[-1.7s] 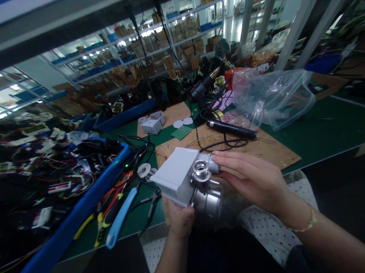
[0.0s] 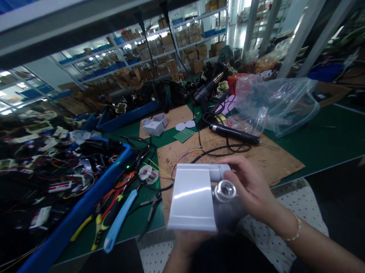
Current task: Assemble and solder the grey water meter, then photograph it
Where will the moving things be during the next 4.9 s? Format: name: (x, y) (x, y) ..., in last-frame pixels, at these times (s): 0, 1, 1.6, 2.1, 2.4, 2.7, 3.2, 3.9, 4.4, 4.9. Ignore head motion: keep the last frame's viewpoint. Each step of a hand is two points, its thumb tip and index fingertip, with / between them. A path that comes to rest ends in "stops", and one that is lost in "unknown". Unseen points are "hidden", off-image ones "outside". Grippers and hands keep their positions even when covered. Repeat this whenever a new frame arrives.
grey water meter: (201, 197) (190, 188) (186, 187) (184, 185) (182, 184) (180, 183) (175, 180) (177, 177) (178, 181) (180, 185)
small grey plastic cap: (225, 171) (220, 169) (214, 169) (218, 171) (219, 168) (230, 160) (216, 162) (205, 159) (204, 161) (200, 164)
left hand: (209, 219)/(193, 200) (203, 217)/(180, 188) (196, 216)/(177, 185) unknown
right hand: (226, 171)/(220, 165) (223, 181)/(220, 167) (224, 179)/(214, 169) (227, 183)/(219, 168) (229, 180)/(221, 164) (231, 174)/(235, 150) (218, 174)/(219, 153) (207, 172)/(207, 151) (207, 174)/(207, 154) (201, 174)/(202, 156)

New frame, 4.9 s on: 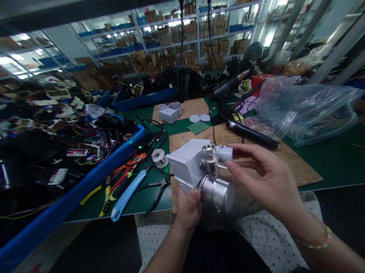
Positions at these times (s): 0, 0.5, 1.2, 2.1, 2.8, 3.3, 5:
grey water meter: (200, 171) (202, 174) (203, 172) (204, 172) (205, 176) (208, 179) (235, 266)
small grey plastic cap: (226, 154) (231, 159) (231, 158) (232, 160) (237, 160) (242, 162) (258, 224)
left hand: (195, 187)/(198, 164) (201, 196)/(195, 165) (196, 190)/(199, 164) (197, 189)/(200, 165) (211, 202)/(199, 173) (223, 206)/(202, 183) unknown
right hand: (226, 164)/(228, 147) (230, 168)/(233, 151) (238, 168)/(234, 150) (253, 172)/(237, 164) (241, 171)/(240, 153) (243, 174)/(239, 151) (266, 242)/(245, 214)

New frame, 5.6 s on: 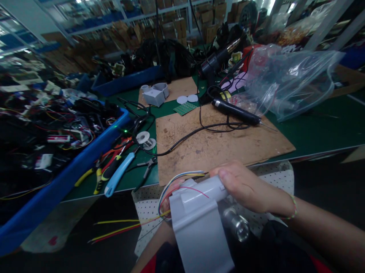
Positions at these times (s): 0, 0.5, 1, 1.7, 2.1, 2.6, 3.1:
grey water meter: (202, 220) (186, 176) (184, 178) (183, 155) (196, 137) (191, 142) (191, 142)
small grey plastic cap: (220, 187) (213, 159) (203, 153) hidden hidden hidden hidden
large clear plastic bag: (295, 82) (295, 82) (295, 82) (295, 82) (295, 82) (295, 82) (306, 53)
small clear bag with red strip: (251, 103) (251, 103) (251, 103) (251, 103) (251, 103) (251, 103) (272, 79)
right hand: (212, 176)/(225, 192) (225, 141)/(219, 174) (206, 167)/(205, 142) (217, 157)/(216, 142) (231, 154)/(227, 150) (266, 112)/(276, 108) (288, 62)/(274, 69)

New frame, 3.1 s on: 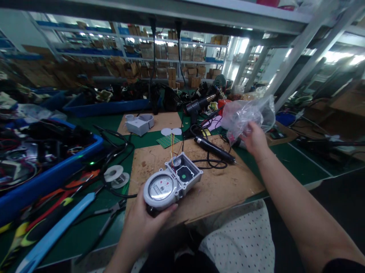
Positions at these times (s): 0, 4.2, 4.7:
large clear plastic bag: (258, 116) (251, 138) (251, 138)
small clear bag with red strip: (240, 129) (259, 175) (259, 175)
right hand: (248, 120)/(240, 122) (138, 251)/(137, 233) (168, 224)/(166, 212)

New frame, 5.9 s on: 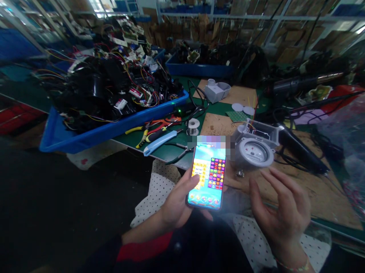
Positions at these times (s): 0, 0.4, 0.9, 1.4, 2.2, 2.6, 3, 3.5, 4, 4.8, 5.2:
left hand: (200, 175)/(205, 161) (215, 210)/(198, 156) (208, 198)/(194, 154) (209, 185)/(194, 155) (210, 202)/(199, 161) (203, 201)/(197, 159) (199, 186)/(201, 160) (189, 170)/(203, 159) stops
right hand: (250, 182)/(264, 173) (251, 187)/(262, 182) (246, 193)/(252, 188) (233, 196)/(235, 193) (220, 224)/(213, 201) (225, 220)/(219, 205) (227, 219)/(220, 204) (219, 210)/(214, 194) (222, 213)/(214, 202) (224, 214)/(214, 205) (232, 226)/(221, 211)

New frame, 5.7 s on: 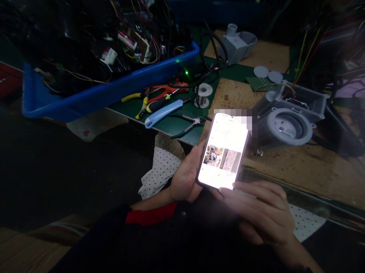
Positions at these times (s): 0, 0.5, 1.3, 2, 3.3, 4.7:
smartphone: (223, 152) (224, 153) (223, 153) (225, 152) (279, 175) hidden
black electric screwdriver: (342, 132) (342, 132) (342, 132) (342, 132) (342, 132) outside
left hand: (198, 143)/(219, 135) (201, 145)/(219, 136) (200, 143)/(217, 135) (201, 143)/(221, 136) (309, 218)/(243, 134) unknown
right hand: (242, 222)/(227, 201) (243, 203)/(233, 182) (256, 222)/(238, 203) (245, 221)/(230, 201) unknown

